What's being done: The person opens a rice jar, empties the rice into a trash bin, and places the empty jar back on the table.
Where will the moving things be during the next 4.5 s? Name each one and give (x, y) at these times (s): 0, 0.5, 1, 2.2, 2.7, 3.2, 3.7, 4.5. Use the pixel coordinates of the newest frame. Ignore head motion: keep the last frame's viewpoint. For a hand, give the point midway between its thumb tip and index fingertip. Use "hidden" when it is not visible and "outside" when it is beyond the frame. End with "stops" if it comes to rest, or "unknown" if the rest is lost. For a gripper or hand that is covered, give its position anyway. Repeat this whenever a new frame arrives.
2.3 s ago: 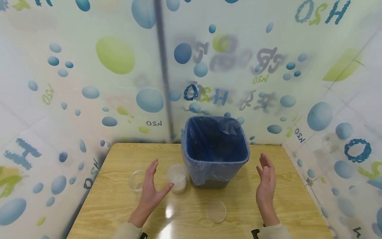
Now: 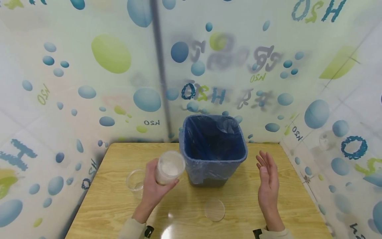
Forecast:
clear plastic rice jar: (169, 169) (177, 162) (186, 157) (193, 166) (193, 167) (193, 163) stops
clear plastic jar lid: (172, 164) (188, 160) (199, 157) (208, 162) (207, 164) (209, 161) stops
left hand: (167, 169) (172, 162) (180, 159) (191, 165) (193, 167) (191, 164) stops
right hand: (261, 160) (240, 157) (206, 152) (201, 157) (201, 163) (205, 155) (204, 163) (201, 155)

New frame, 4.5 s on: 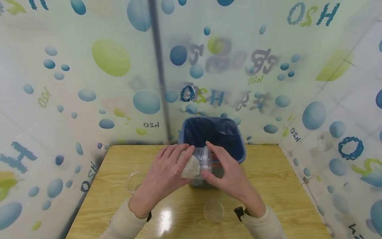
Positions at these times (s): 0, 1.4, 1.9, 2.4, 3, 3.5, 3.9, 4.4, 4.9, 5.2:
clear plastic rice jar: (192, 163) (191, 163) (191, 165) (190, 166) (190, 163) (189, 162) (186, 159) (185, 158) (180, 151) (178, 147)
clear plastic jar lid: (207, 162) (206, 162) (206, 162) (204, 165) (205, 163) (228, 163) (241, 184) (237, 199) (236, 205) (235, 206)
left hand: (190, 164) (188, 163) (188, 165) (188, 165) (187, 165) (184, 164) (180, 160) (179, 158) (175, 152) (172, 147)
right hand: (200, 156) (199, 159) (195, 157) (196, 163) (197, 159) (223, 160) (236, 182) (227, 195) (229, 205) (229, 206)

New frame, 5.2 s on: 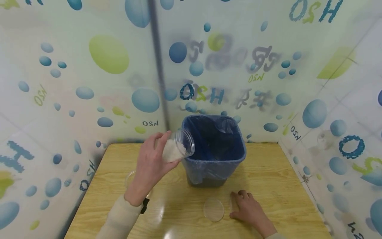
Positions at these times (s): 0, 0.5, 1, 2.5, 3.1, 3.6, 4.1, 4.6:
clear plastic rice jar: (177, 146) (178, 143) (179, 140) (186, 140) stops
left hand: (171, 146) (172, 141) (173, 140) (179, 139) (179, 138) stops
right hand: (228, 205) (245, 160) (240, 147) stops

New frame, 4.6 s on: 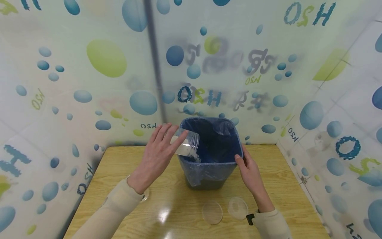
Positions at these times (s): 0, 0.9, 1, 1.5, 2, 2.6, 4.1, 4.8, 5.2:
clear plastic rice jar: (184, 142) (184, 142) (184, 141) (186, 140) (188, 142) (186, 141) (191, 146) (186, 143) (171, 147)
left hand: (175, 137) (175, 137) (176, 136) (175, 136) (176, 137) (176, 142) (179, 144) (176, 145) (160, 148)

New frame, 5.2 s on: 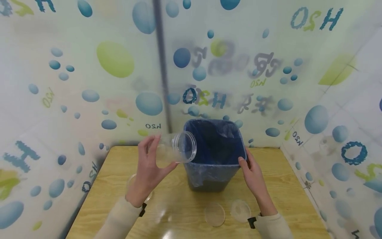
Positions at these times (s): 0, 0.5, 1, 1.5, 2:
clear plastic rice jar: (176, 147) (158, 166) (165, 182) (168, 190) (170, 192)
left hand: (165, 148) (158, 165) (163, 183) (165, 191) (166, 194)

